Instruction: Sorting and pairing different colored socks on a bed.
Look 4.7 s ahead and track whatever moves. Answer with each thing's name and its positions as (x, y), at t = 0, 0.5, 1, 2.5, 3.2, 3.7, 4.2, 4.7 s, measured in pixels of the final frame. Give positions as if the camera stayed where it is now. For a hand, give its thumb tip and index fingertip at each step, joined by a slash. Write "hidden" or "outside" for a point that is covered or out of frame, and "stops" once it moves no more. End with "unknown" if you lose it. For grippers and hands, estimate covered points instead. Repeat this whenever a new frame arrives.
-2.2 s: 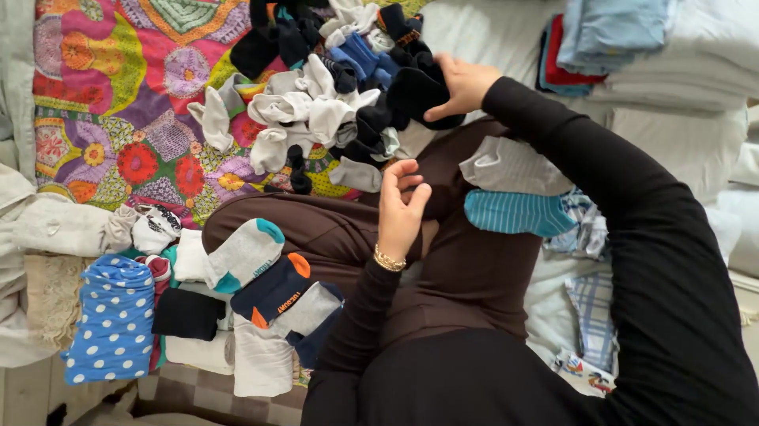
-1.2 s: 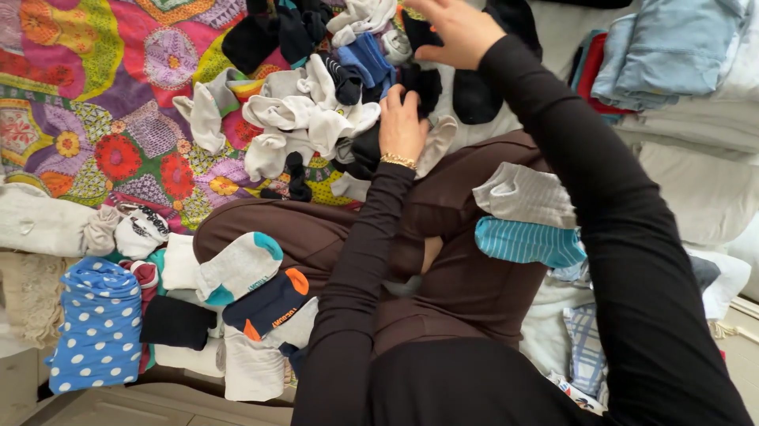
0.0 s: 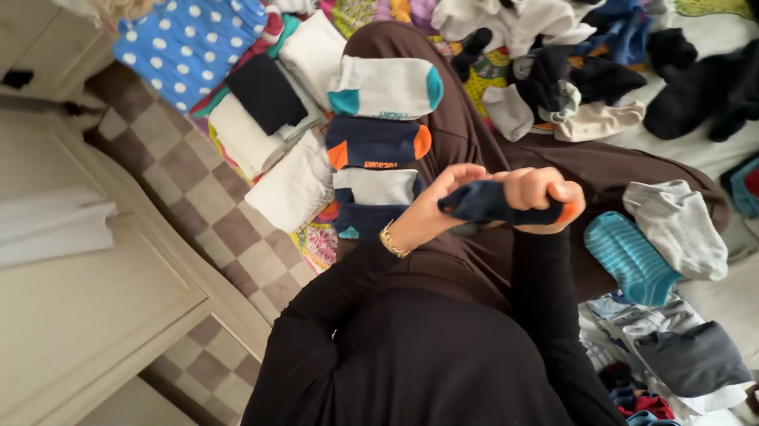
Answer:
navy sock with orange toe and heel: (500, 204) (475, 200) (493, 198) (624, 216) (615, 205) (627, 207) (607, 217) (527, 182)
left hand: (475, 212)/(479, 173) (449, 192)/(459, 185) (475, 219)/(478, 202) (612, 195)/(602, 174) (558, 125)/(559, 143) (614, 235)/(636, 191) (541, 195)/(546, 188) (485, 174)/(484, 162)
right hand: (562, 184)/(546, 204) (480, 193)/(485, 199) (521, 188)/(522, 174) (610, 230)/(592, 211) (694, 213)/(704, 200) (576, 215)/(591, 196) (640, 227)/(639, 212) (583, 176)/(574, 163)

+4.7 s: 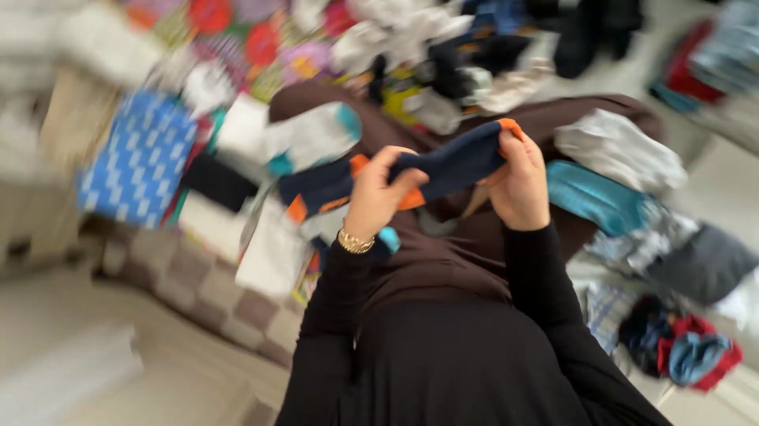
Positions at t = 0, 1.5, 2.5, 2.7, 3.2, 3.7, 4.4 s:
navy sock with orange toe and heel: (453, 166) (326, 171) stops
blue sock with red mark: (484, 12) outside (540, 99) (545, 102) (523, 116) (543, 110) (526, 144)
blue sock with red mark: (508, 17) (475, 5) (512, 79) (517, 68) stops
left hand: (419, 173)/(414, 164) (346, 174)/(331, 156) (489, 99)/(496, 81) (499, 115)/(508, 107) (489, 117)/(487, 120) (501, 155)/(500, 136) (492, 153)/(504, 154)
right hand: (503, 138)/(490, 131) outside (510, 106)/(517, 84) (506, 120)/(529, 102) (505, 128)/(515, 118) (536, 108)/(542, 100) (514, 134)/(521, 124)

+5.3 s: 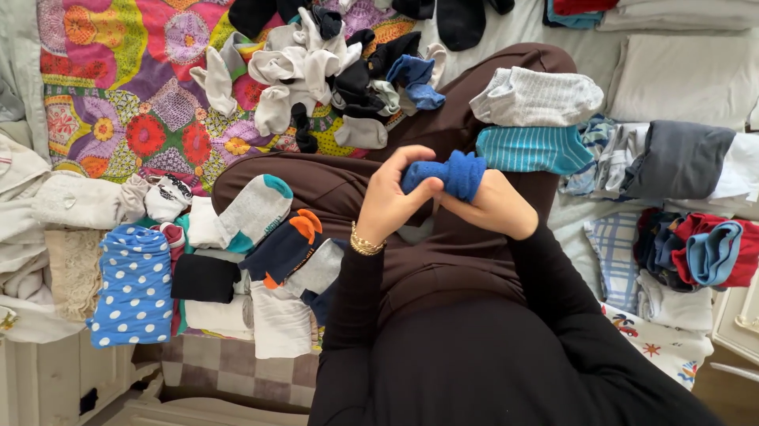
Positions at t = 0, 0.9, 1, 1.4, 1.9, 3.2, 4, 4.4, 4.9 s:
blue sock with red mark: (446, 175) (529, 182) (524, 181) (538, 182) stops
blue sock with red mark: (415, 80) (415, 80) (415, 80) (415, 72) (393, 158) (415, 169) (435, 208) (441, 215) (472, 194)
left hand: (438, 181)/(428, 153) (451, 189)/(454, 173) (448, 191)/(452, 173) (439, 187)/(433, 159) (402, 175)/(410, 180) (398, 158)/(383, 149) (415, 211)/(422, 201) (442, 246)/(454, 216) (418, 204)/(417, 201)
right hand: (441, 197)/(443, 185) (555, 210)/(561, 188) (556, 208)/(567, 189) (433, 101)/(430, 68) (411, 191)/(410, 170) (433, 197)/(432, 188) (442, 184)/(434, 190) (452, 197)/(437, 199) (541, 166)/(529, 173)

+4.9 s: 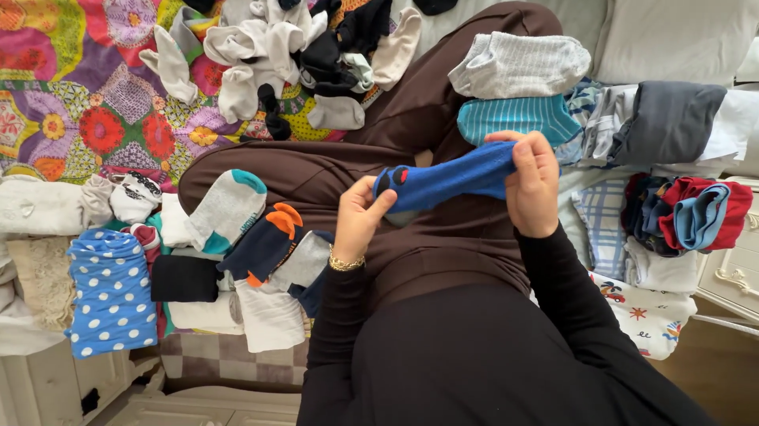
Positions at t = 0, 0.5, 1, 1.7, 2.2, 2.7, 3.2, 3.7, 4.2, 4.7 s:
blue sock with red mark: (448, 179) (462, 191) (452, 221) (503, 176) (439, 165) stops
white sock with faint stripes: hidden hidden hidden hidden hidden hidden hidden (321, 50) (320, 70) (364, 161)
small white ankle sock: hidden hidden hidden hidden hidden hidden hidden hidden (284, 81) (313, 88)
grey ankle sock: hidden hidden hidden hidden hidden hidden (402, 14) (435, 23) stops
small black sock: (364, 25) (364, 25) (364, 25) (364, 25) (364, 25) (364, 25) (384, 17) (409, 53) stops
left hand: (394, 193)/(393, 188) (400, 185)/(387, 176) (439, 249)/(447, 227) (453, 197)/(475, 179) (455, 192)/(422, 155) (400, 214)/(382, 182) (347, 195)/(340, 169) (346, 189)/(339, 165) (341, 177)/(325, 150) (345, 165)/(308, 135)
right hand: (518, 142)/(506, 150) (502, 183)/(489, 179) (475, 202)/(464, 180) (545, 190)/(534, 193) (439, 164)/(437, 162) (312, 85)/(286, 64) outside (330, 51)/(316, 26) (324, 74)/(317, 34) (350, 129)/(344, 134)

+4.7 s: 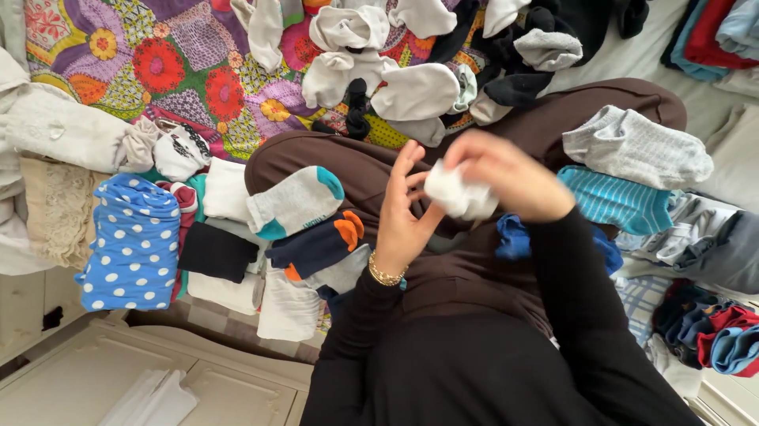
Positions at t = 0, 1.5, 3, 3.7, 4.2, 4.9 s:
white sock with faint stripes: (458, 192) (511, 230) (636, 170) stops
small white ankle sock: (415, 91) (415, 91) (415, 91) (451, 50) (452, 68) (438, 79)
plain white sock: (504, 12) (504, 12) (504, 12) outside outside outside
grey ankle sock: (548, 49) (548, 49) hidden outside (600, 62) (600, 62)
pale green sock: (463, 88) (463, 88) hidden (472, 44) (512, 82) (512, 82)
left hand: (447, 197)/(416, 149) (471, 239)/(483, 234) (505, 72)/(497, 7) (455, 24)/(460, 5) (451, 52)/(435, 21) (403, 59)/(406, 71)
right hand: (468, 163)/(454, 162) (567, 204)/(562, 211) (558, 73)/outside outside outside outside

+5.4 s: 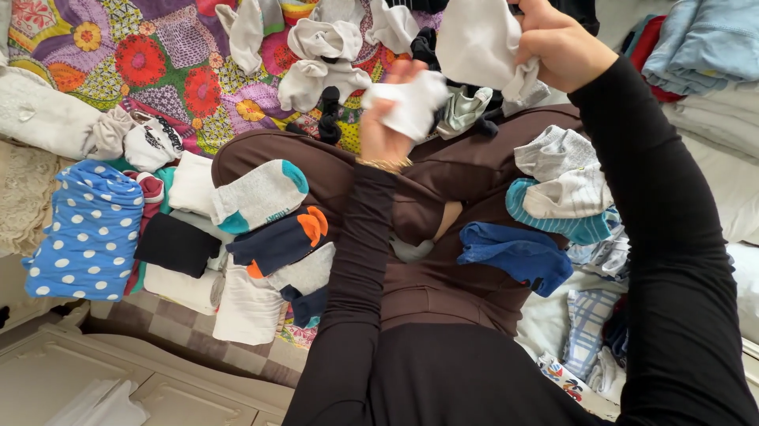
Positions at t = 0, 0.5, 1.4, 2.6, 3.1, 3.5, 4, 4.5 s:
small white ankle sock: (406, 104) (415, 191) hidden (412, 206) (412, 206) (412, 206) (414, 213) (414, 221)
plain white sock: (479, 43) (463, 128) (403, 223) (439, 286) (442, 272) (437, 271) (416, 198) (415, 209)
left hand: (375, 101)/(402, 63) (405, 189)/(386, 154) (365, 224)/(401, 207) (339, 231)/(346, 235) (439, 280)/(427, 259) (425, 262)/(427, 256) (406, 200)/(395, 186) (404, 198)/(395, 190)
right hand: (515, 61)/(506, 5) (490, 155)/(469, 95) (423, 254)/(435, 237) (458, 295)/(449, 254) (457, 310)/(458, 238) (450, 305)/(452, 241) (430, 213)/(437, 196) (427, 213)/(436, 200)

